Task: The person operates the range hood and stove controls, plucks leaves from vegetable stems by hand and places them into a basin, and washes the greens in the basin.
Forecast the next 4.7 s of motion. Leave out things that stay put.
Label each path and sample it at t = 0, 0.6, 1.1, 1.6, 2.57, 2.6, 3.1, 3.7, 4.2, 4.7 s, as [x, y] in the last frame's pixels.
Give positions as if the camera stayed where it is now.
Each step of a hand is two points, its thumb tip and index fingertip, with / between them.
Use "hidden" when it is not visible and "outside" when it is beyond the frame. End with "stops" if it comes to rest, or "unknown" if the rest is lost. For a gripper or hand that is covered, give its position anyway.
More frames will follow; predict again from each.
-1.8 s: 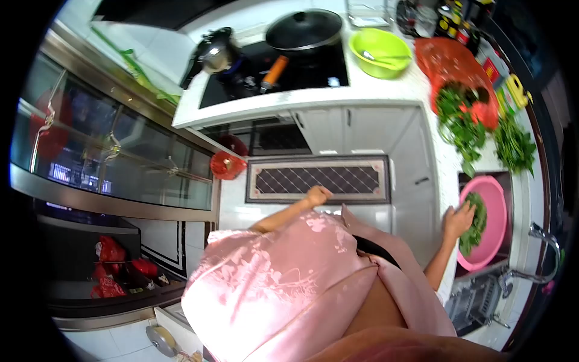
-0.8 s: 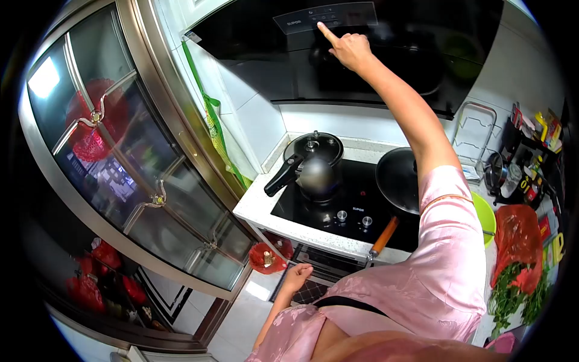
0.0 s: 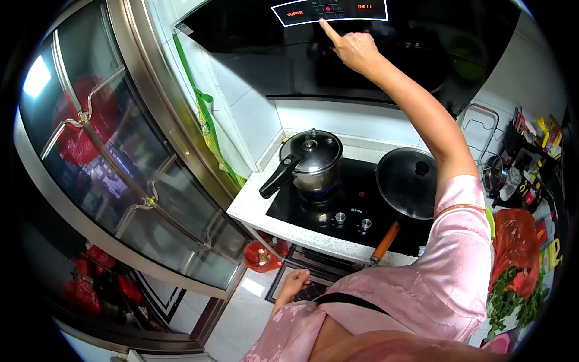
left hand: [308, 272]/[309, 273] [307, 289]/[309, 290] [336, 333]/[336, 332] [437, 351]/[431, 351] [538, 280]/[537, 274] [541, 278]/[541, 271] unknown
right hand: [337, 45]/[324, 19] [341, 69]/[334, 44] [456, 322]/[460, 319] outside unknown

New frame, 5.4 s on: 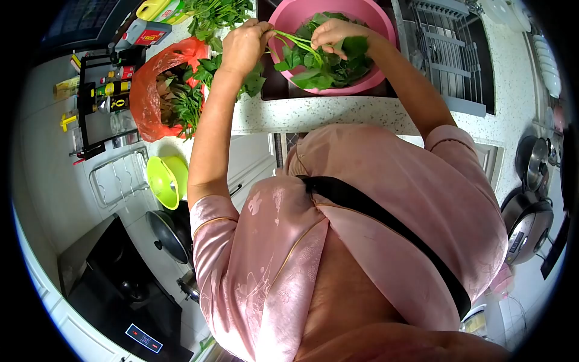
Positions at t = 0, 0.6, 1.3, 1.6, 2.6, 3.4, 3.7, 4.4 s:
large leafy green sprig with long stems: [300, 47] [289, 45] [284, 46] [281, 48] [276, 52] [260, 56] [270, 57] [270, 61]
left hand: [275, 32]/[270, 28] [255, 35]/[253, 33] [253, 39]/[248, 38] [251, 46]/[246, 47] [246, 49]/[241, 50] [232, 58]/[230, 60] [238, 54]/[237, 54] [243, 57]/[240, 58]
right hand: [318, 44]/[322, 50] [313, 42]/[319, 50] [311, 46]/[314, 45] [322, 28]/[323, 31] [304, 49]/[304, 51] [338, 14]/[333, 19] [302, 40]/[297, 49] [298, 50]/[290, 58]

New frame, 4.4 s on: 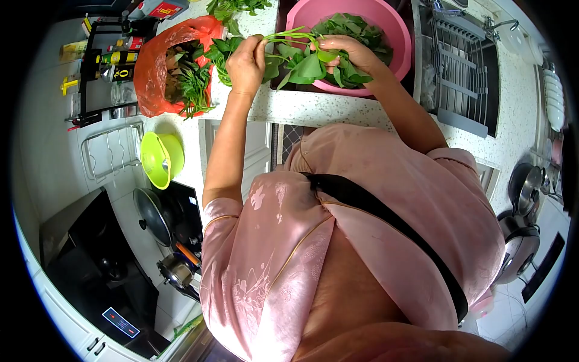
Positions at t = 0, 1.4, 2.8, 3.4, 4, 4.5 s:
large leafy green sprig with long stems: [291, 49] [291, 51] [265, 60] [281, 44] hidden hidden
left hand: [264, 41]/[261, 41] [272, 39]/[275, 40] [248, 42]/[255, 43] [266, 39]/[271, 40] outside [207, 20]/[207, 25]
right hand: [323, 42]/[313, 49] [333, 28]/[334, 37] [331, 36]/[328, 33] [337, 55]/[327, 53] [344, 40]/[341, 40] [340, 48]/[337, 48]

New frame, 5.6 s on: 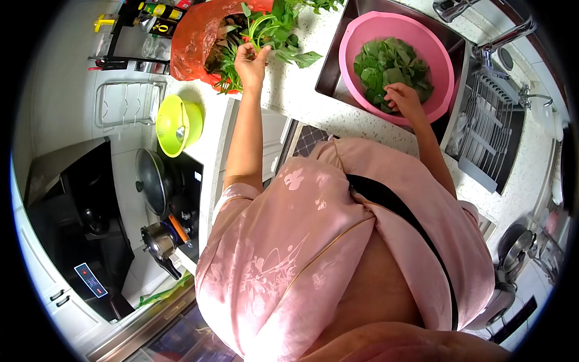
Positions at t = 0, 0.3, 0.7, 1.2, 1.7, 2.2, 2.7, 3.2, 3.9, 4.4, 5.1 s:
bunch of leafy green stems: [270, 33] [258, 34] [237, 26] [244, 37] [232, 42] [265, 54] [317, 63] [324, 65] [343, 70] [351, 85] [342, 78]
left hand: [268, 47]/[256, 47] [244, 48]/[240, 49] [229, 50]/[227, 52] [245, 48]/[242, 49] [234, 58]/[233, 63] [271, 81]/[269, 85] [311, 86]/[307, 87] [315, 80]/[317, 72] [320, 80]/[319, 79] [318, 78]/[315, 80] [311, 73]/[305, 75]
right hand: [389, 90]/[387, 89] [386, 91]/[383, 91] [380, 92]/[378, 92] [380, 95]/[378, 95] [399, 89]/[400, 87] [381, 105]/[388, 71] [407, 61]/[405, 50] [405, 49]/[405, 39] [367, 46]/[353, 41] [366, 84]/[359, 84] [367, 66]/[364, 69]

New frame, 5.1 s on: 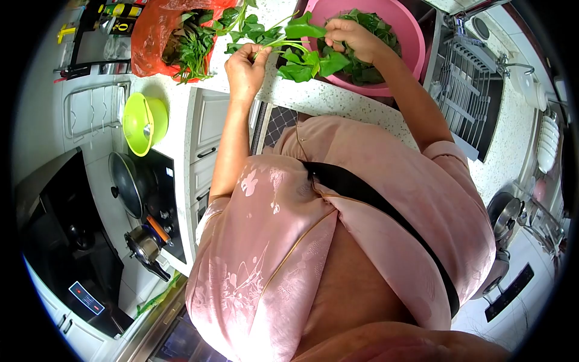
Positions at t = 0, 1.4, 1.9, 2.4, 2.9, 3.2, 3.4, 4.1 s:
left hand: [267, 49]/[261, 52] [263, 52]/[259, 56] [262, 43]/[256, 45] [263, 40]/[258, 46] [268, 44]/[267, 53] [271, 48]/[272, 56] [274, 49]/[274, 59] outside
right hand: [327, 36]/[325, 40] [339, 28]/[335, 36] [313, 52]/[308, 54] [314, 44]/[308, 47] [312, 44]/[313, 51] [316, 43]/[312, 47] [319, 43]/[311, 45] [379, 51]/[377, 54]

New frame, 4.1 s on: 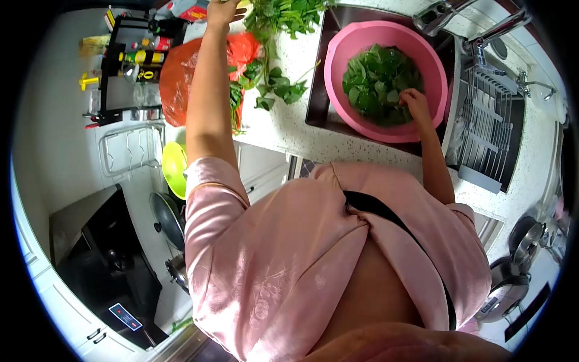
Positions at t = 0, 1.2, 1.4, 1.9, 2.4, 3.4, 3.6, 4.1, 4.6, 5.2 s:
small handful of green stems and leaves: hidden [252, 58] [246, 2] hidden hidden hidden hidden hidden hidden hidden
thin green sprig with small leaves: hidden hidden hidden hidden [246, 62] [263, 129] [280, 135] [303, 143] [312, 140] [303, 121]
left hand: outside [246, 39]/[250, 41] outside [267, 71]/[260, 75] [249, 65]/[248, 61] [248, 99]/[250, 95] [262, 106]/[264, 102] [281, 111]/[281, 106] [289, 109]/[288, 105] [270, 102]/[265, 102]
right hand: [402, 95]/[401, 97] [381, 105]/[382, 102] [381, 106]/[381, 103] [385, 104]/[385, 101] [379, 104]/[379, 100] [368, 121]/[368, 118] [366, 119]/[363, 115] [317, 130]/[317, 133] [325, 137]/[323, 140] [324, 120]/[323, 130]

